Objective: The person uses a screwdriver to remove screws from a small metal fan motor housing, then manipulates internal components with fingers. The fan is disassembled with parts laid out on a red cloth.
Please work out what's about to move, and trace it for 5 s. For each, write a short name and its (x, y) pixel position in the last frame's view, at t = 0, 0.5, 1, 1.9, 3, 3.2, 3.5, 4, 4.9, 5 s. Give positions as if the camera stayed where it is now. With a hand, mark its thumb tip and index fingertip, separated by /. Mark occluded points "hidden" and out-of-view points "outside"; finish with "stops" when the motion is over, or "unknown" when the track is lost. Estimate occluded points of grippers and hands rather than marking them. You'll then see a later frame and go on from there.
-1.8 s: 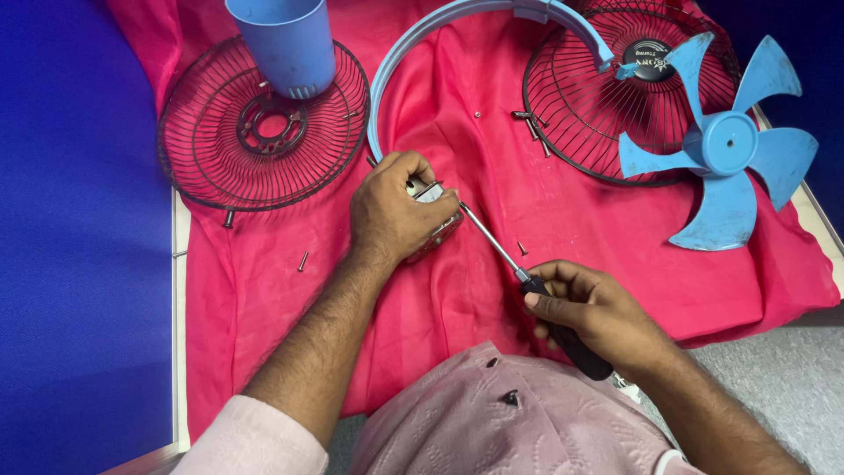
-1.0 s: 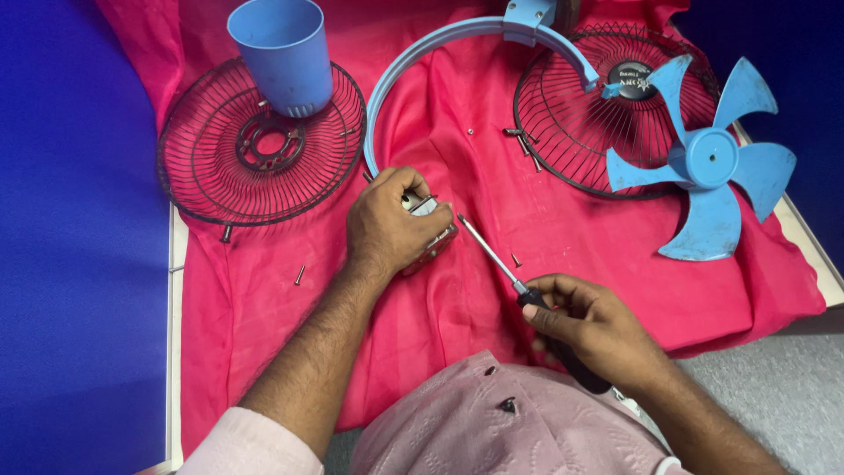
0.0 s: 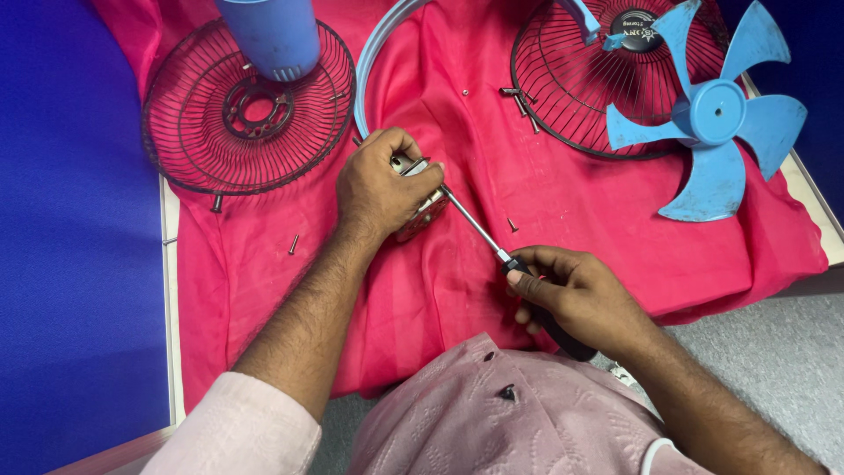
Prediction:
right hand: (513, 278)/(504, 277) (518, 271)/(505, 290) (508, 281)/(508, 273) (521, 264)/(507, 261) (498, 275)/(497, 267) (517, 264)/(504, 262) stops

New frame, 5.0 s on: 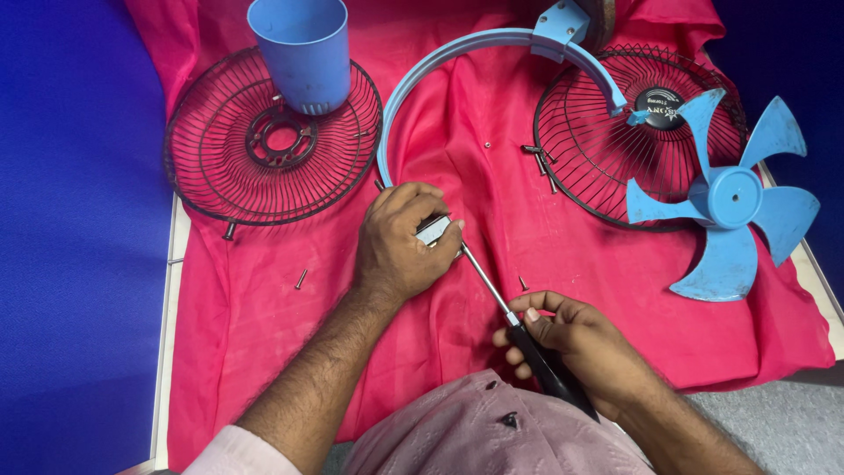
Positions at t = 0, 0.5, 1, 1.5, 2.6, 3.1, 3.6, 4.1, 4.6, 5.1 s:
right hand: (529, 317)/(514, 314) (527, 317)/(514, 314) (524, 312)/(511, 313) (527, 313)/(518, 308) (514, 331)/(515, 308) (522, 321)/(517, 311) (527, 309)/(516, 312) (514, 327)/(513, 312) stops

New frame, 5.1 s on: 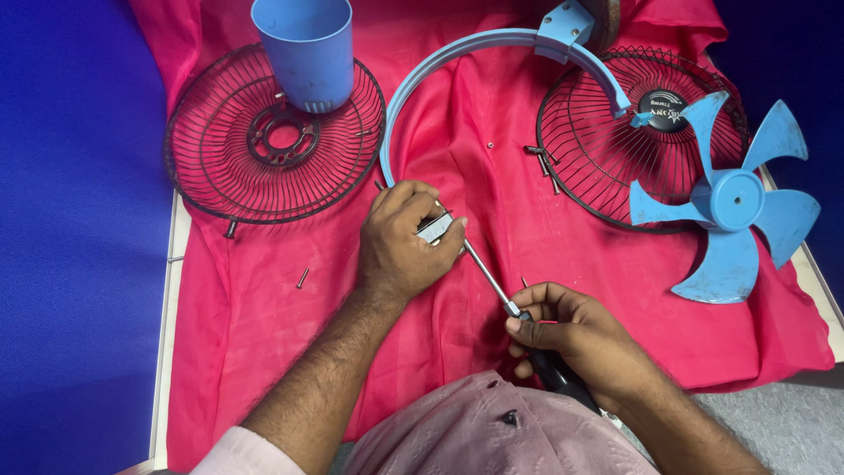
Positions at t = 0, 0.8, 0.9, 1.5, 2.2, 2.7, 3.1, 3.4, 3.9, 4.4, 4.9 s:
right hand: (513, 324)/(512, 313) (515, 324)/(512, 311) (521, 316)/(513, 309) (526, 313)/(515, 309) (515, 329)/(516, 307) (514, 328)/(513, 308) (520, 320)/(514, 309) (527, 314)/(515, 311) (531, 311)/(514, 301) (533, 298)/(516, 299) (528, 305)/(516, 304)

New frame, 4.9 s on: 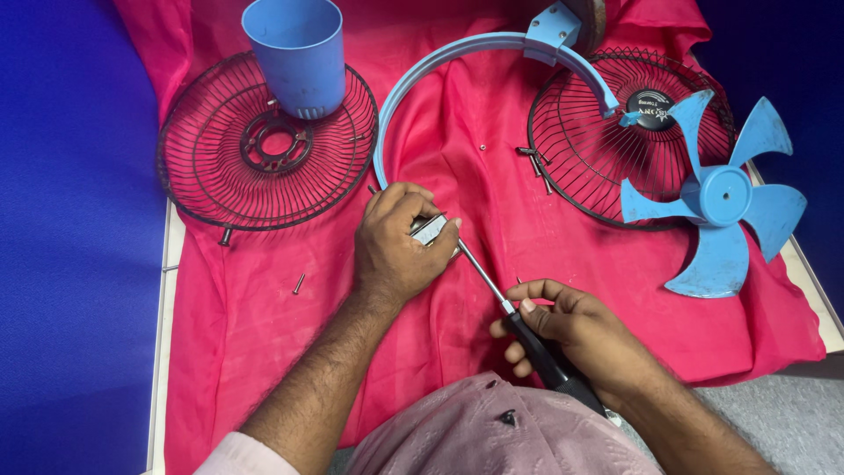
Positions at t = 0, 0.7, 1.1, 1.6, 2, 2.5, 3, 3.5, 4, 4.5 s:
right hand: (524, 303)/(513, 303) (513, 322)/(511, 303) (519, 315)/(514, 300) (528, 310)/(514, 300) (524, 313)/(516, 304) (510, 321)/(510, 310) (530, 303)/(514, 309) (525, 312)/(514, 314) (512, 318)/(511, 313) (522, 298)/(511, 318)

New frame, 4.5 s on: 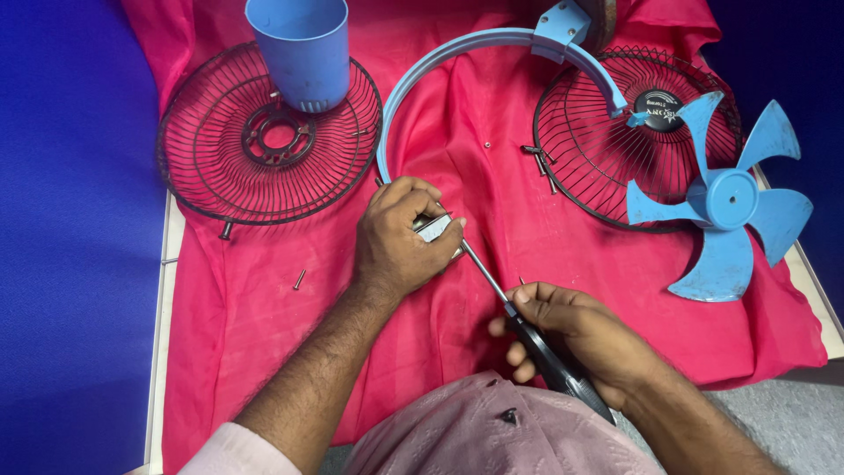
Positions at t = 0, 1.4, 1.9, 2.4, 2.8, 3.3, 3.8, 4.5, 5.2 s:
black-handled screwdriver: (522, 327) (522, 320) (524, 322) (543, 329) (527, 327) (525, 313) (517, 335) (516, 341) (522, 338)
small metal fan motor housing: (433, 232) (432, 233) (440, 230) (454, 233) (450, 233) (434, 234) (440, 227) (443, 228) (445, 232)
left hand: (456, 225)/(432, 216) (459, 227)/(446, 211) (462, 224)/(447, 210) (478, 232)/(458, 223) (475, 231)/(458, 219) (457, 221)/(443, 207) (469, 230)/(453, 211) (467, 231)/(449, 216) (466, 196)/(455, 204)
right hand: (523, 295)/(512, 315) (505, 319)/(506, 308) (525, 313)/(519, 311) (557, 302)/(529, 304) (502, 305)/(518, 300) (512, 271)/(495, 279) (515, 278)/(494, 308) (532, 308)/(508, 322) (539, 345)/(519, 319)

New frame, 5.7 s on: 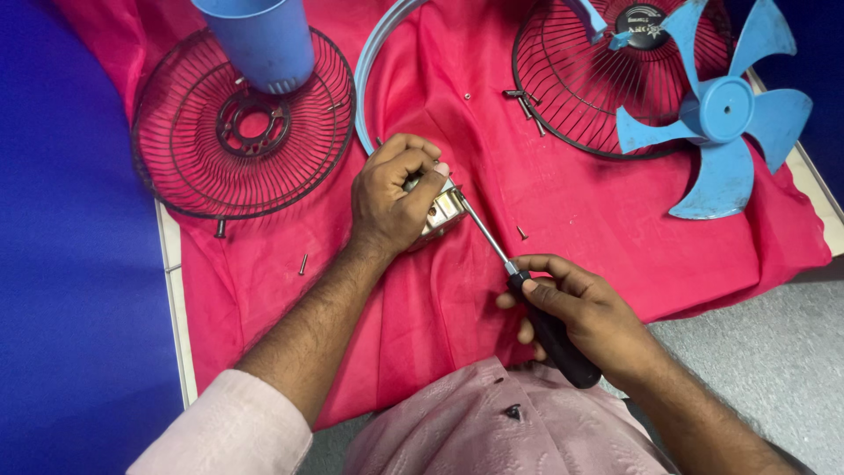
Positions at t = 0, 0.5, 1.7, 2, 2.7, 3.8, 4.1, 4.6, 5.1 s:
left hand: (442, 167)/(434, 177) (442, 174)/(437, 173) (460, 192)/(438, 175) (459, 191)/(438, 176) (459, 190)/(440, 175) (455, 187)/(438, 172) (454, 185)/(439, 175) (447, 168)/(439, 172) (452, 187)/(438, 175)
right hand: (531, 285)/(512, 272) (527, 297)/(511, 275) (515, 297)/(513, 270) (524, 297)/(509, 273) (517, 294)/(522, 256) (531, 280)/(517, 290) (531, 290)/(522, 293) (527, 283)/(521, 287) (529, 280)/(519, 288)

